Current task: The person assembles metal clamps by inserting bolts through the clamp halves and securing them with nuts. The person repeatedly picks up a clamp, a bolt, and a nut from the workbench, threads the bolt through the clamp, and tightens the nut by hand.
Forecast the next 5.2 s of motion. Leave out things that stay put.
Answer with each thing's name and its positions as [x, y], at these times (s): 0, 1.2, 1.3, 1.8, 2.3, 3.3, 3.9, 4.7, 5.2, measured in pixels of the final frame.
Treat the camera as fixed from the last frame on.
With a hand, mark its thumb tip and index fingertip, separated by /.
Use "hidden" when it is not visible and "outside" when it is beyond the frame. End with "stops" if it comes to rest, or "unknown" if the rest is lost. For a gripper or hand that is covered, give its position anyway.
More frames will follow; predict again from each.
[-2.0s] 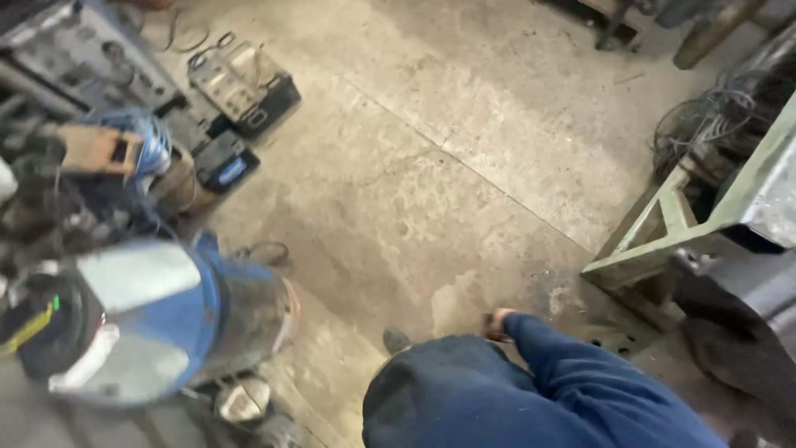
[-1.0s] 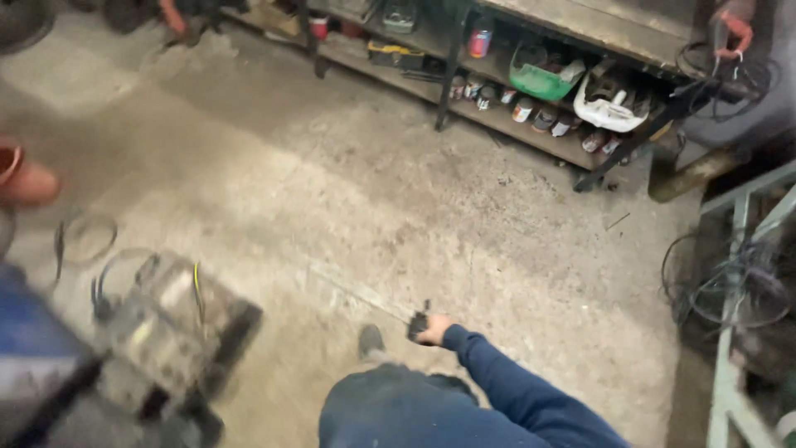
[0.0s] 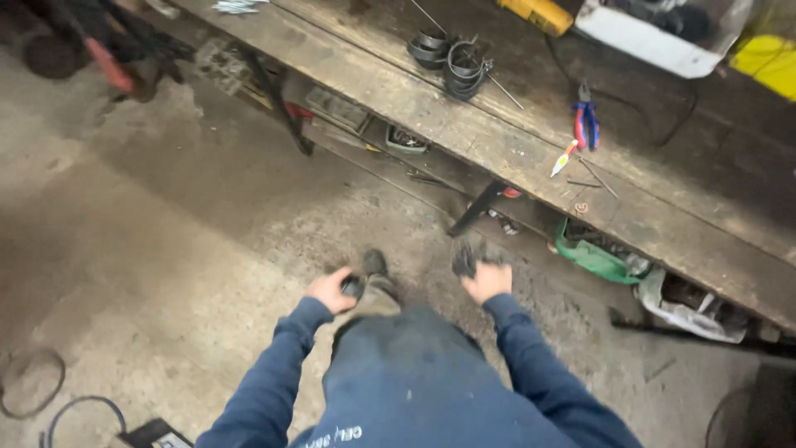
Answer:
small bunch of black metal clamps: [351, 287] [434, 156] [451, 155] [513, 157] stops
large bunch of black metal clamps: [470, 260] [504, 215] [526, 222] [556, 282] [545, 195] stops
black metal ring clamp: hidden hidden hidden hidden [332, 85] [420, 105] stops
long silver bolt: hidden hidden hidden hidden hidden hidden [361, 164] [372, 189] [370, 186]
left hand: [357, 299]/[355, 271] [418, 199]/[451, 201] [425, 199]/[453, 202] [420, 184]/[442, 187] [303, 158]/[318, 150] [324, 154]/[331, 144] [327, 155]/[333, 134] [364, 180]/[360, 174] [364, 180]/[358, 177]
right hand: [465, 280]/[479, 274] [468, 238]/[498, 231] [486, 253]/[516, 245] [530, 305]/[569, 321] [419, 207]/[425, 195] [344, 169]/[359, 165] [374, 166]/[383, 165] [387, 205]/[384, 208] [383, 201]/[384, 195]

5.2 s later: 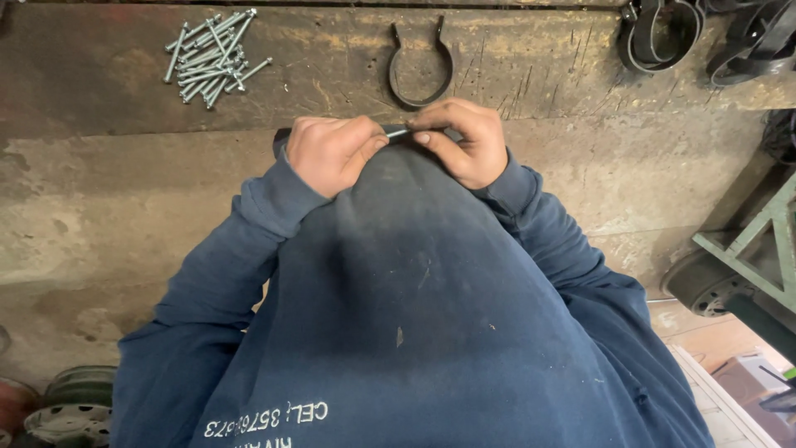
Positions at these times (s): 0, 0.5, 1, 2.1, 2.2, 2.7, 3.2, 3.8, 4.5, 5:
black metal ring clamp: [420, 71] [420, 71] [420, 71] [398, 88] [395, 94] [398, 95] [412, 96] [410, 84] [401, 82] [395, 80]
long silver bolt: [396, 133] [384, 104] [369, 56] [394, 66] [396, 79] [402, 79] [403, 110] [405, 95] [388, 81] [379, 75]
small silver nut: [412, 128] [471, 99] hidden hidden hidden hidden hidden hidden hidden hidden
left hand: [385, 142]/[374, 139] [374, 116]/[368, 117] [357, 65]/[346, 64] [370, 66]/[360, 33] [379, 75]/[374, 41] [391, 83]/[385, 83] [410, 136]/[396, 110] [414, 138]/[397, 108] [371, 104]/[371, 79] [359, 97]/[362, 84]
right hand: [423, 135]/[419, 125] [476, 92]/[471, 99] [431, 51]/[452, 52] [420, 76]/[442, 83] [420, 83]/[442, 87] [420, 87]/[410, 91] [416, 79]/[412, 102] [420, 69]/[417, 95] [438, 79]/[429, 74] [450, 112]/[435, 100]

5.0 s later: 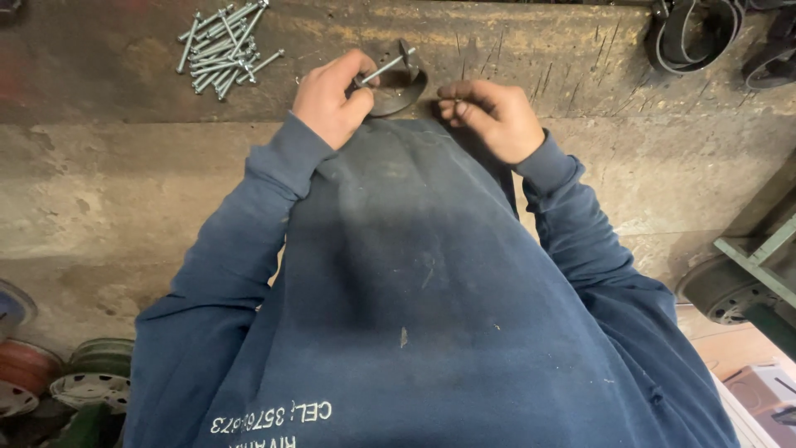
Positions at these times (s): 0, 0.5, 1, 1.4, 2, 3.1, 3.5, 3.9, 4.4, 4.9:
black metal ring clamp: [394, 86] [392, 96] [391, 98] [390, 102] [392, 105] [401, 106] [402, 107] [401, 104] [402, 104] [395, 98]
long silver bolt: [386, 67] [389, 83] [387, 87] [385, 92] [387, 93] [395, 96] [397, 98] [395, 94] [394, 95] [394, 83]
small silver nut: hidden [433, 74] [418, 80] [418, 89] [421, 91] [423, 94] [424, 97] [421, 94] [423, 93] [427, 77]
left hand: [365, 91]/[368, 77] [381, 89]/[368, 88] [382, 93]/[368, 91] [380, 95]/[370, 92] [382, 98]/[374, 94] [394, 99]/[390, 94] [396, 103]/[389, 97] [395, 101]/[388, 95] [395, 102]/[389, 95] [376, 107]/[366, 47]
right hand: [461, 105]/[446, 93] [439, 75]/[435, 60] [423, 84]/[421, 70] [418, 94]/[425, 81] [418, 97]/[425, 84] [417, 99]/[423, 84] [423, 99]/[428, 87] [432, 122]/[430, 81] [425, 104]/[429, 80] [416, 101]/[431, 68]

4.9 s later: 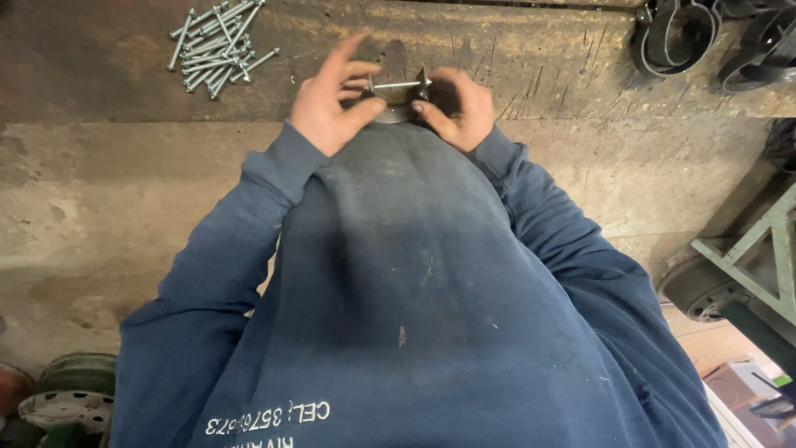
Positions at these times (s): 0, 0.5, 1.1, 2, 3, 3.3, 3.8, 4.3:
black metal ring clamp: [398, 100] [396, 100] [401, 104] [396, 105] outside outside outside outside
long silver bolt: [398, 85] [398, 79] [401, 88] [398, 88] hidden hidden outside outside
left hand: [382, 106]/[375, 48] [363, 85]/[364, 71] [374, 107]/[368, 63] [370, 101]/[368, 81] [397, 59]/[399, 33] [407, 51]/[407, 35] outside outside
right hand: [417, 105]/[432, 73] [420, 102]/[437, 71] [424, 99]/[436, 73] [423, 101]/[436, 72] outside outside outside outside

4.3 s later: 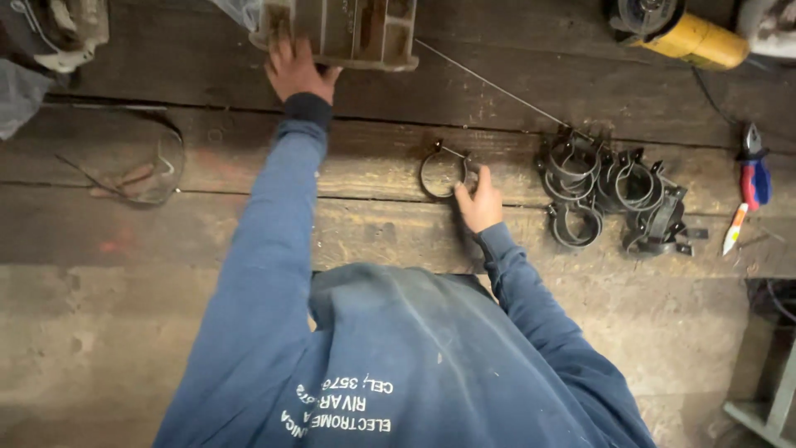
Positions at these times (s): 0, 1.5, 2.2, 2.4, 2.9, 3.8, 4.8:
black metal ring clamp: [444, 173] [418, 161] [393, 189] [395, 202] hidden hidden hidden
long silver bolt: [453, 152] [422, 142] [401, 168] [403, 181] hidden hidden hidden
clear plastic compartment box: [338, 25] [429, 150] [429, 150] [429, 150] hidden hidden hidden
black metal ring clamp: [576, 156] [576, 156] [632, 270] [611, 267] [473, 324] [335, 365] [335, 365]
left hand: [338, 67]/[304, 33] [399, 211]/[408, 186] [391, 215]/[388, 198] [385, 254]/[381, 230] [333, 349]/[322, 340] [320, 378]/[315, 354] [335, 405]/[332, 403]
right hand: [458, 183]/[476, 166] [483, 233]/[484, 220] [610, 295]/[627, 281] [603, 285]/[618, 274] [449, 336]/[467, 327] [341, 358]/[335, 353] [367, 398]/[366, 376]

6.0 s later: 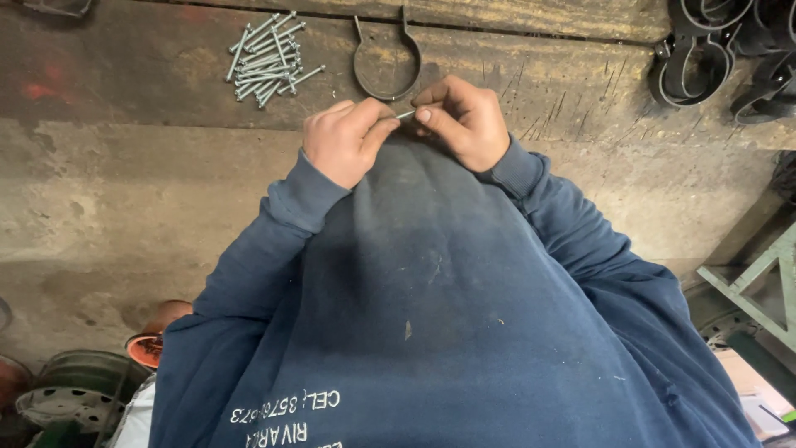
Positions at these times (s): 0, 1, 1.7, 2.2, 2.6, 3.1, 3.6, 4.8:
black metal ring clamp: [387, 63] [375, 68] [369, 89] [359, 104] [358, 105] [353, 108] [354, 108] [367, 113]
long silver bolt: [402, 116] [323, 48] [347, 60] [352, 71] [355, 80] [357, 76] [370, 73] [392, 86]
small silver nut: [419, 112] hidden hidden hidden hidden hidden hidden [405, 84]
left hand: [395, 122]/[387, 116] [317, 52]/[311, 52] [333, 48]/[326, 37] [364, 74]/[356, 64] [360, 77]/[355, 73] [359, 76]/[355, 76] [364, 77]/[359, 50] [377, 90]/[381, 71]
right hand: [422, 110]/[422, 105] [401, 47]/[422, 41] [394, 68]/[415, 68] [385, 85]/[404, 81] [383, 90]/[402, 84] [383, 95]/[400, 88] [382, 99]/[402, 93] [406, 94]/[406, 76]

